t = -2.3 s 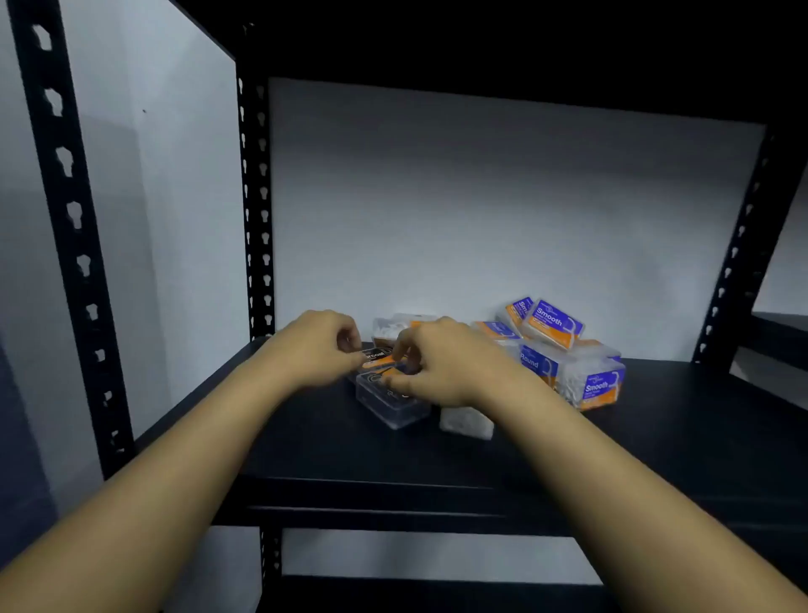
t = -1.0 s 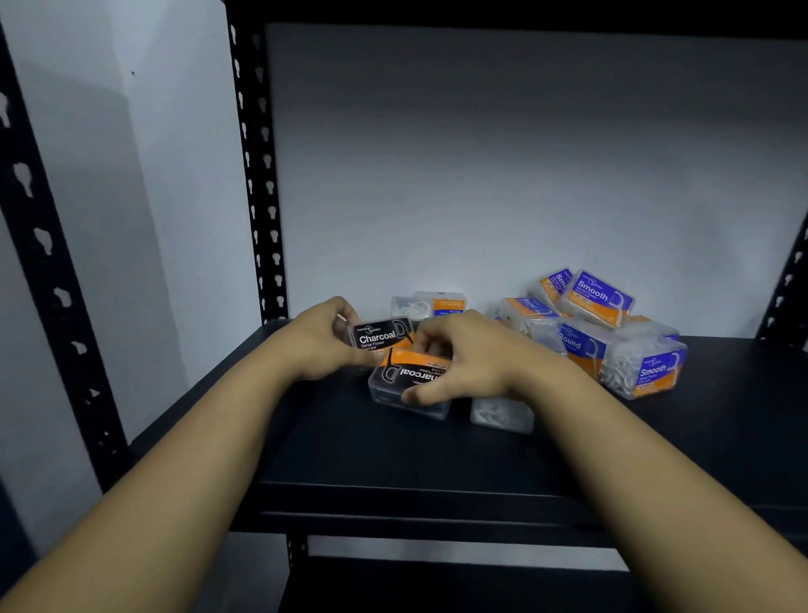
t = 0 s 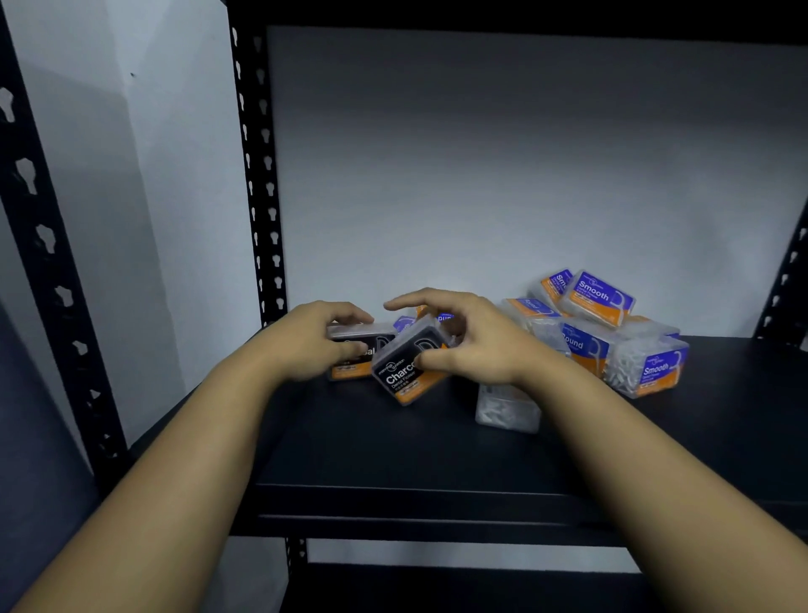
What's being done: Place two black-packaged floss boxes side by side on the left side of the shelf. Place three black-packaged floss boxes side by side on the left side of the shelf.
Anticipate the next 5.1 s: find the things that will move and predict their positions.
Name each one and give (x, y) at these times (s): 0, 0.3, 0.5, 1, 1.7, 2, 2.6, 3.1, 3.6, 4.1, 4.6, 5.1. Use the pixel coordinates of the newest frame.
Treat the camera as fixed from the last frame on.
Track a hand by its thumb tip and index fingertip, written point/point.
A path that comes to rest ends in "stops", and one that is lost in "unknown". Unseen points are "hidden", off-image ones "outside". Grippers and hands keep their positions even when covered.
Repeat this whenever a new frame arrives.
black Charcoal floss box: (357, 353) (359, 353) (359, 355) (300, 386) (271, 413) (251, 420) (249, 423) (249, 420) (271, 416) stops
black Charcoal floss box: (413, 361) (430, 371) (429, 372) (421, 376) (375, 404) (364, 410) (347, 416) (351, 418) (367, 413) stops
black Charcoal floss box: hidden hidden hidden (550, 364) (550, 364) (550, 364) (550, 364) (550, 364) (550, 364) (550, 364) (560, 361) (579, 364)
purple Smooth floss box: (508, 406) (508, 406) (508, 406) (508, 406) (508, 406) (508, 406) (508, 406) (508, 406) (508, 406) (508, 406) (563, 383) (534, 397)
left hand: (365, 350)/(373, 325) (357, 348)/(370, 326) (380, 345)/(382, 322) (320, 377)/(331, 358) (305, 387)/(308, 383) (291, 406)/(296, 389) (295, 420)/(306, 394) (301, 416)/(307, 380) (426, 351)/(409, 339) (516, 374)/(493, 350) (579, 413)/(532, 388) (525, 425)/(513, 371)
right hand: (421, 357)/(388, 309) (429, 364)/(418, 338) (408, 378)/(397, 340) (391, 381)/(407, 364) (343, 407)/(338, 374) (328, 413)/(329, 383) (304, 426)/(313, 385) (310, 403)/(331, 346) (433, 345)/(459, 342) (532, 337)/(547, 331) (553, 353)/(531, 321) (576, 357)/(554, 319)

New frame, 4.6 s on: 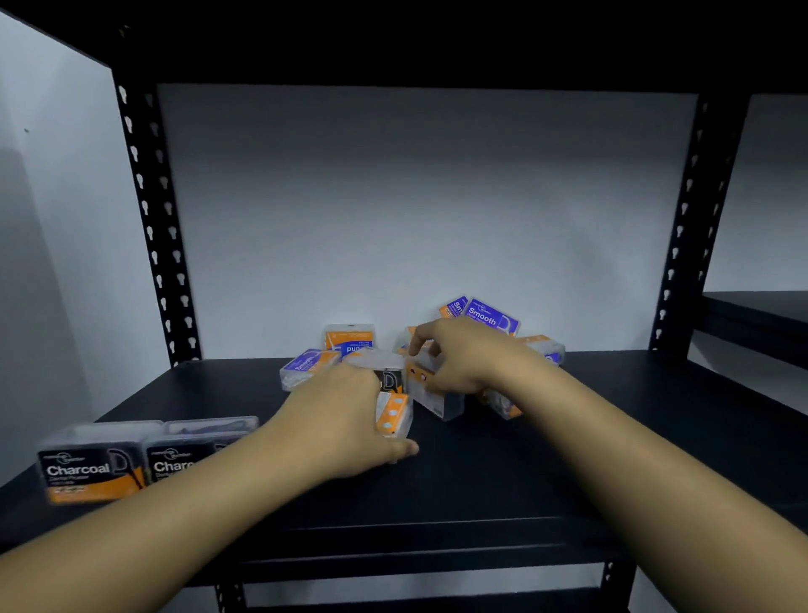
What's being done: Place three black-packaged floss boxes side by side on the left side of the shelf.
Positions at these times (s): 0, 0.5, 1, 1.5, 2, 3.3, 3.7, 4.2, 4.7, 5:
black Charcoal floss box: (380, 373) (380, 373) (380, 373) (380, 373) (380, 373) (382, 371) (377, 367) (374, 369) (360, 345) (318, 326)
black Charcoal floss box: (434, 388) (446, 390) (444, 398) (450, 398) (453, 401) (457, 395) (454, 367) (449, 384) (449, 383) (423, 343)
purple Smooth floss box: (390, 416) (387, 427) (398, 435) (413, 405) (411, 429) (386, 420) stops
left hand: (424, 441)/(375, 421) (378, 455)/(383, 401) (426, 455)/(413, 407) (399, 445)/(405, 375) (394, 476)/(416, 396) (402, 387)/(403, 370) (400, 370)/(408, 352) (384, 385)/(392, 365) (374, 355)/(379, 332) (335, 325)/(347, 308)
right hand: (427, 381)/(411, 350) (442, 384)/(427, 348) (431, 373)/(433, 363) (436, 365)/(440, 356) (438, 393)/(450, 374) (464, 432)/(464, 376) (458, 381)/(458, 332) (434, 378)/(432, 340) (433, 377)/(426, 342) (410, 333)/(397, 311)

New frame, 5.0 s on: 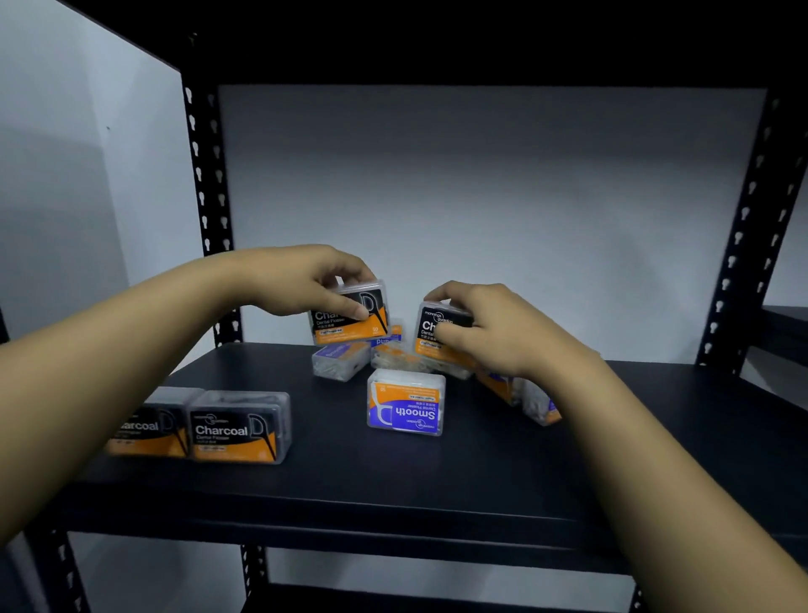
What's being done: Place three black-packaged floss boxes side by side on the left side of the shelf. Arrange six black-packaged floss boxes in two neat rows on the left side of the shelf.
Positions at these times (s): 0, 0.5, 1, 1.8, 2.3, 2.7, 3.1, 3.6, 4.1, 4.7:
black Charcoal floss box: (348, 313) (197, 319) (176, 351) (179, 379) (182, 375) (178, 378) (180, 380) (180, 380) (180, 380) hidden
black Charcoal floss box: (448, 335) (340, 345) (341, 389) (330, 430) (326, 433) stops
left hand: (364, 313)/(376, 298) (226, 312)/(261, 291) (215, 348)/(246, 330) (198, 377)/(236, 363) (200, 376)/(238, 360) (204, 371)/(242, 342) (181, 422)/(227, 378) (178, 426)/(212, 398) (303, 343)/(297, 335) (390, 359)/(387, 346)
right hand: (436, 324)/(425, 303) (314, 332)/(306, 320) (317, 381)/(307, 367) (295, 434)/(293, 407) (287, 438)/(290, 416) (286, 439)/(289, 420) (286, 439)/(293, 420) (286, 435)/(288, 413) (370, 329)/(381, 324) (434, 327)/(450, 322)

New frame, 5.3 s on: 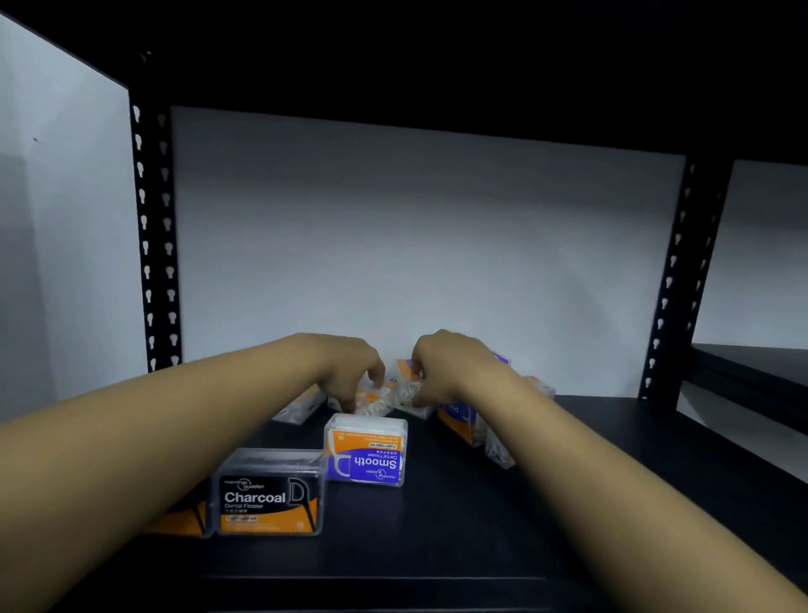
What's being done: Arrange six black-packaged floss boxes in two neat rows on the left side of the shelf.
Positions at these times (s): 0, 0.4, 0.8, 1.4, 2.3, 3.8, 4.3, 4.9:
black Charcoal floss box: (537, 387) (537, 387) (537, 387) (537, 387) (537, 387) (521, 384) (543, 381) (564, 407)
left hand: (353, 409)/(381, 378) (353, 409)/(388, 378) (361, 412)/(395, 385) (373, 414)/(374, 366) (474, 389)/(479, 377) (488, 381)/(478, 346) (494, 385)/(503, 341) (510, 373)/(514, 359)
right hand: (417, 397)/(423, 372) (424, 398)/(424, 368) (423, 405)/(426, 378) (429, 405)/(429, 376) (498, 378)/(505, 369) (537, 402)/(524, 380) (554, 413)/(558, 371) (550, 389)/(558, 378)

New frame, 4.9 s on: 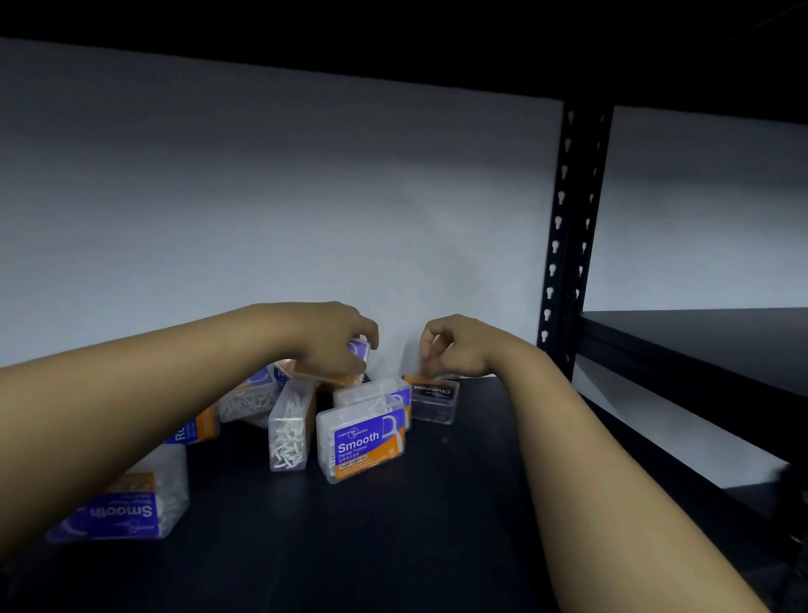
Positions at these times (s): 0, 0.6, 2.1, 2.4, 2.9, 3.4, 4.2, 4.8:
black Charcoal floss box: (357, 379) (358, 380) (385, 359) (375, 344) (241, 307) outside outside outside
black Charcoal floss box: (432, 397) (431, 398) (449, 387) (453, 381) (350, 310) (87, 338) outside outside
purple Smooth floss box: (332, 363) (312, 389) stops
left hand: (363, 363)/(376, 345) (359, 378)/(357, 365) (396, 374)/(388, 346) (390, 358)/(386, 333) (265, 320)/(261, 293) (18, 347)/(34, 311) outside outside
right hand: (417, 376)/(427, 363) (419, 404)/(430, 389) (432, 389)/(423, 362) (429, 385)/(430, 360) (324, 311)/(319, 281) (86, 346)/(101, 296) outside outside

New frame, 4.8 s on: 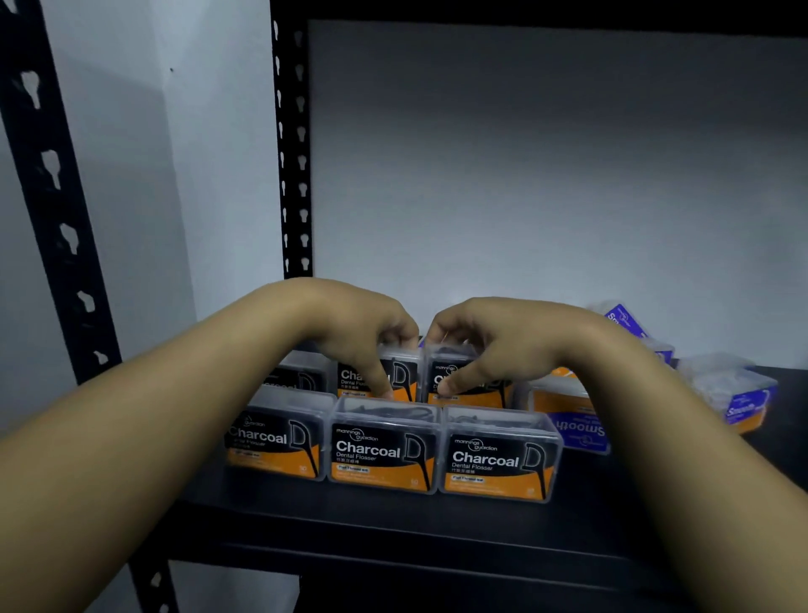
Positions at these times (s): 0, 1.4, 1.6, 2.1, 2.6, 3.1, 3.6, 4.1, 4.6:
black Charcoal floss box: (278, 435) (278, 435) (278, 435) (276, 440) (274, 445) (269, 451) (250, 464) (237, 461) (239, 459)
black Charcoal floss box: (385, 446) (385, 446) (385, 446) (385, 446) (385, 447) (379, 455) (364, 463) stops
black Charcoal floss box: (298, 375) (298, 375) hidden hidden hidden hidden hidden (281, 393) (291, 391)
black Charcoal floss box: (499, 456) (499, 456) (499, 456) (494, 456) (489, 464) (485, 471) (468, 483) (464, 488) (472, 487)
black Charcoal floss box: (467, 378) (469, 397) (469, 397) (448, 396) hidden hidden hidden (411, 426) (420, 430)
left hand: (394, 400)/(403, 372) (366, 339)/(369, 314) (378, 351)/(376, 356) (350, 334)/(347, 368) (363, 345)/(349, 387) (359, 358)/(346, 393) (346, 360)/(336, 393) (280, 505)/(325, 388) (292, 495)/(315, 406)
right hand: (436, 391)/(427, 357) (420, 334)/(429, 349) (413, 361)/(421, 350) (423, 348)/(424, 370) (377, 402)/(405, 396) (360, 430)/(421, 426) (342, 441)/(404, 431) (337, 445)/(397, 434) (341, 473)/(404, 436)

